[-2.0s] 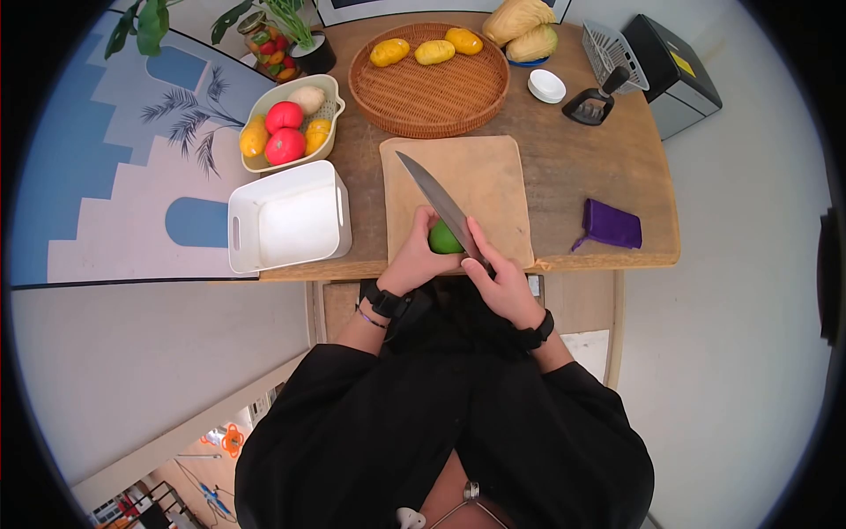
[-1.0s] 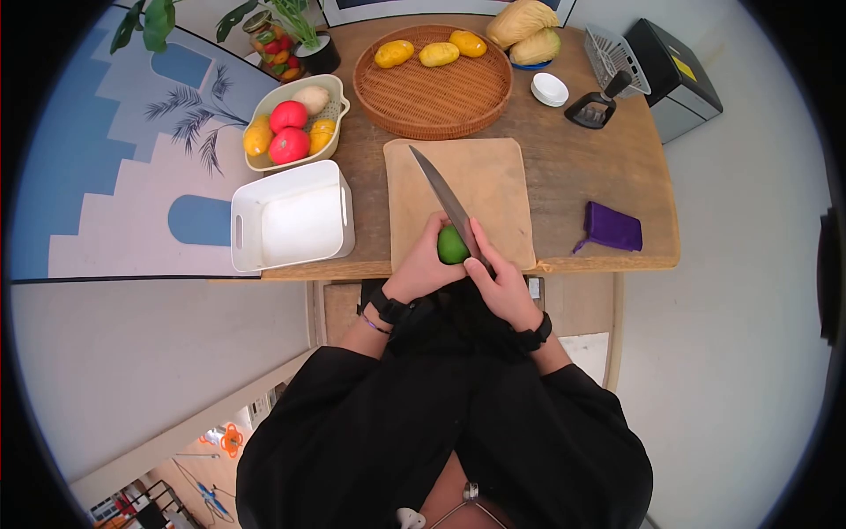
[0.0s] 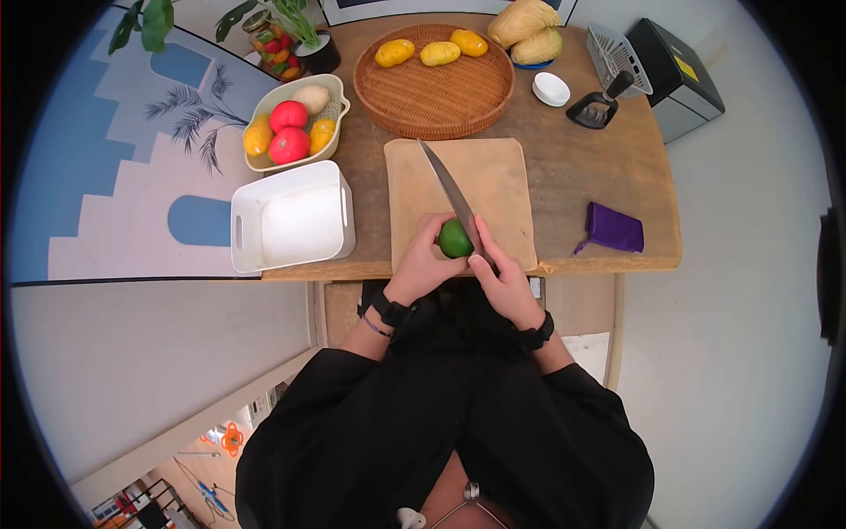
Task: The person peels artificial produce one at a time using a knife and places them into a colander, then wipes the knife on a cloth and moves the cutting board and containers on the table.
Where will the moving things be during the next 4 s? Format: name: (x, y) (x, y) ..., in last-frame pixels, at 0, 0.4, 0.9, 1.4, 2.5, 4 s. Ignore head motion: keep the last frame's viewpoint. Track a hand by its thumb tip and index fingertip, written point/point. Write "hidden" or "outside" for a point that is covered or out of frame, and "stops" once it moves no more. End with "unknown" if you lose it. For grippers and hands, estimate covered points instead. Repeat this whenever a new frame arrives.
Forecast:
large kitchen knife: (456, 198) (449, 203) (431, 225) (424, 235) (458, 201) (423, 240)
left hand: (468, 258)/(457, 218) (462, 256)/(454, 210) (420, 216)/(452, 216) (421, 216)/(453, 221) (425, 229)/(450, 218) (425, 212)/(454, 220)
right hand: (471, 258)/(478, 214) (466, 262)/(474, 218) (457, 277)/(464, 230) (454, 283)/(458, 235) (477, 256)/(486, 215) (452, 284)/(455, 239)

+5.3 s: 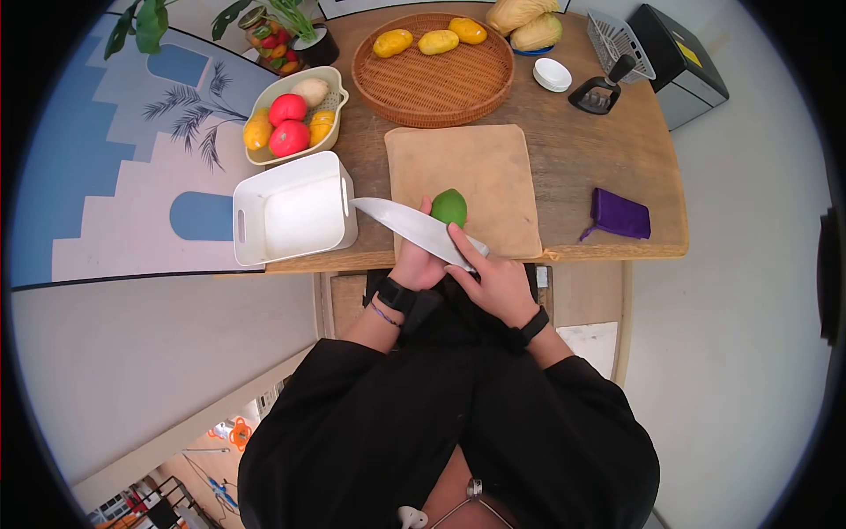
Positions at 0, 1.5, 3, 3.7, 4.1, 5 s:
green artificial fruit: (449, 209) (439, 229) (440, 228) (445, 209) (437, 227) (441, 233)
large kitchen knife: (422, 229) (448, 202) (451, 201) (427, 220) (446, 200) (447, 201)
right hand: (451, 270)/(451, 226) (473, 253)/(476, 208) (472, 253)/(478, 208) (458, 265)/(460, 220) (468, 254)/(474, 208) (472, 251)/(477, 207)

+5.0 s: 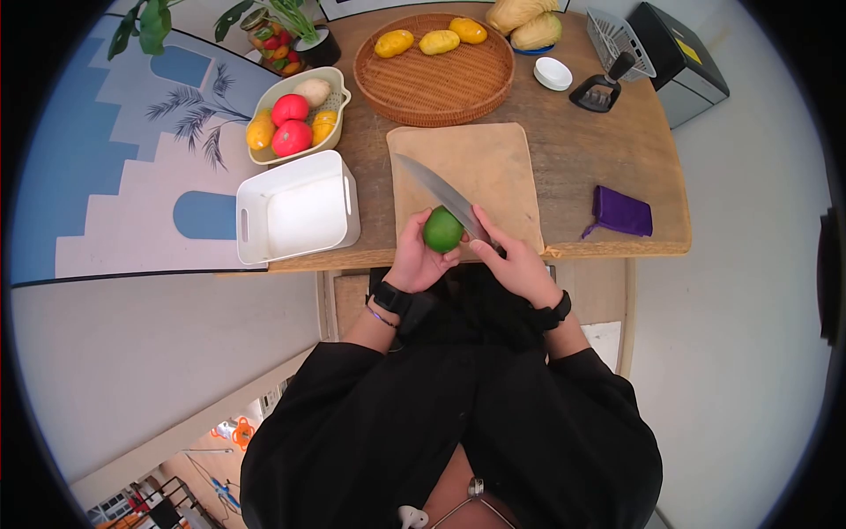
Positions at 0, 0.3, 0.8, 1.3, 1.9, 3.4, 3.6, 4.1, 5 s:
green artificial fruit: (443, 230) (446, 207) (451, 209) (447, 206) (449, 207) (444, 209) (446, 211) (442, 236) (445, 228)
large kitchen knife: (448, 198) (426, 222) (425, 226) (430, 217) (422, 227) (425, 224) (416, 238) (442, 201) (449, 193)
right hand: (473, 248)/(478, 204) (464, 265)/(465, 219) (459, 268)/(459, 223) (466, 263)/(466, 217) (457, 266)/(457, 222) (461, 267)/(463, 220) (453, 277)/(449, 232) (472, 254)/(474, 208) (472, 248)/(478, 205)

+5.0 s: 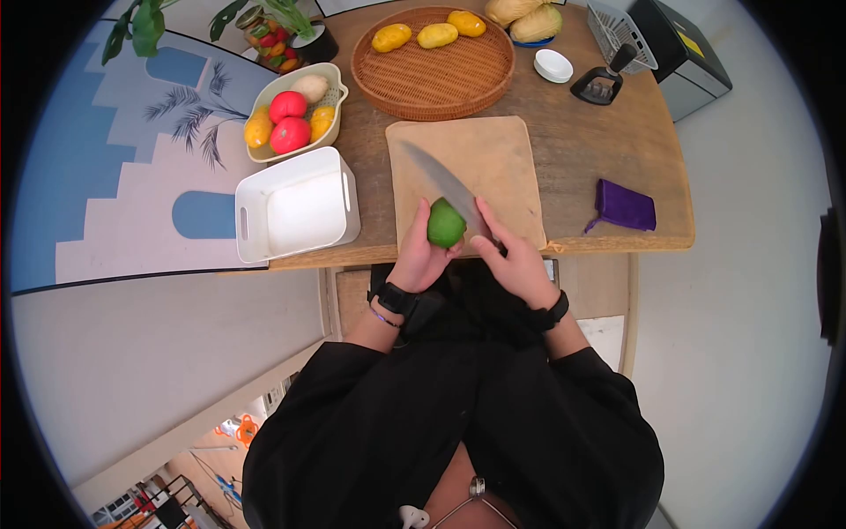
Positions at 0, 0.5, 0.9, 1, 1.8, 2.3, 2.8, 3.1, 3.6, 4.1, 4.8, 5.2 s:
green artificial fruit: (446, 224) (448, 207) (450, 204) (444, 231) (451, 200) (442, 224) (449, 203) (449, 223) (452, 204) (441, 227) (446, 202) (446, 219)
large kitchen knife: (449, 188) (421, 234) (427, 218) (438, 202) (430, 213) (442, 201) (425, 223) (457, 181) (425, 227) (446, 194) (424, 224) (456, 183)
right hand: (473, 244)/(478, 200) (459, 273)/(455, 227) (463, 263)/(463, 215) (468, 253)/(473, 205) (463, 258)/(466, 211) (471, 253)/(475, 207) (461, 265)/(461, 219) (479, 239)/(486, 197) (463, 267)/(461, 220) (473, 244)/(476, 200) (461, 264)/(462, 218) (479, 239)/(488, 197)

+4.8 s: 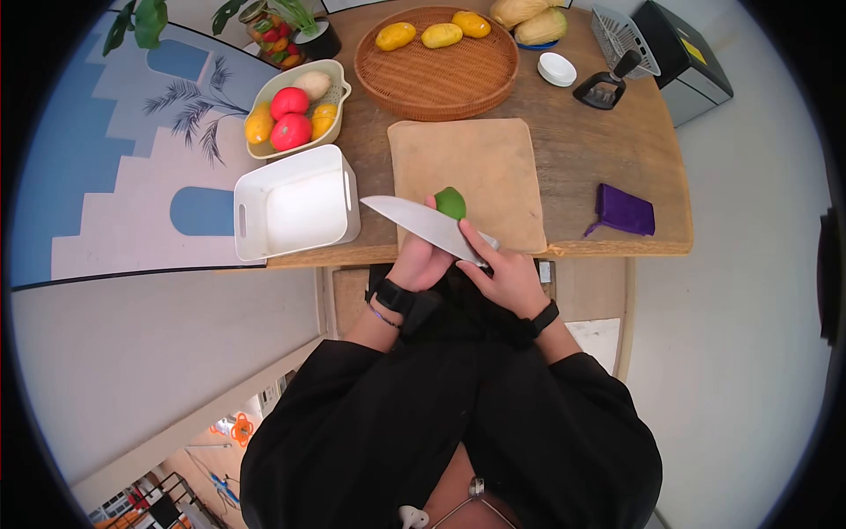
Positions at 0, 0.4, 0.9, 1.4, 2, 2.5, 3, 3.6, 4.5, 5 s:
green artificial fruit: (449, 204) (448, 220) (458, 207) (455, 222) (448, 229) (449, 204) (451, 229) (451, 214) (457, 211) (456, 210)
large kitchen knife: (427, 225) (459, 185) (429, 221) (464, 189) (454, 197) (434, 217) (459, 187) (423, 236) (426, 230) (428, 226)
right hand: (463, 266)/(465, 220) (482, 241)/(491, 200) (463, 266)/(465, 220) (485, 246)/(495, 202) (476, 249)/(483, 204) (468, 266)/(472, 217) (480, 244)/(490, 201) (458, 277)/(458, 229) (458, 275)/(461, 227) (461, 270)/(464, 223)

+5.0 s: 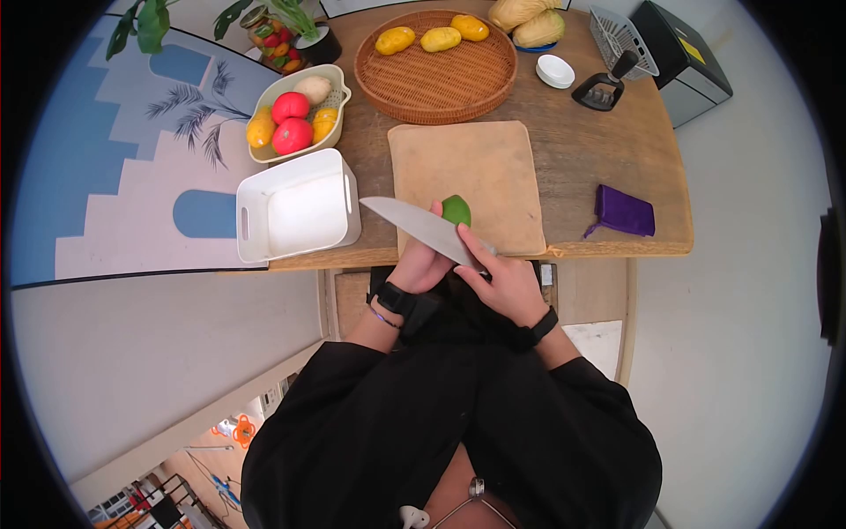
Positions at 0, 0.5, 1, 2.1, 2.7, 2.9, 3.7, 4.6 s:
green artificial fruit: (455, 212) (443, 228) (444, 225) (443, 230) (447, 212) (441, 232) (445, 212) (449, 212)
large kitchen knife: (427, 227) (449, 204) (438, 212) (450, 199) (422, 235) (441, 207) (422, 235) (436, 219)
right hand: (459, 272)/(462, 224) (474, 256)/(480, 213) (463, 261)/(470, 217) (472, 249)/(480, 207) (454, 274)/(456, 229) (464, 256)/(473, 211) (455, 276)/(456, 229) (468, 266)/(473, 219)

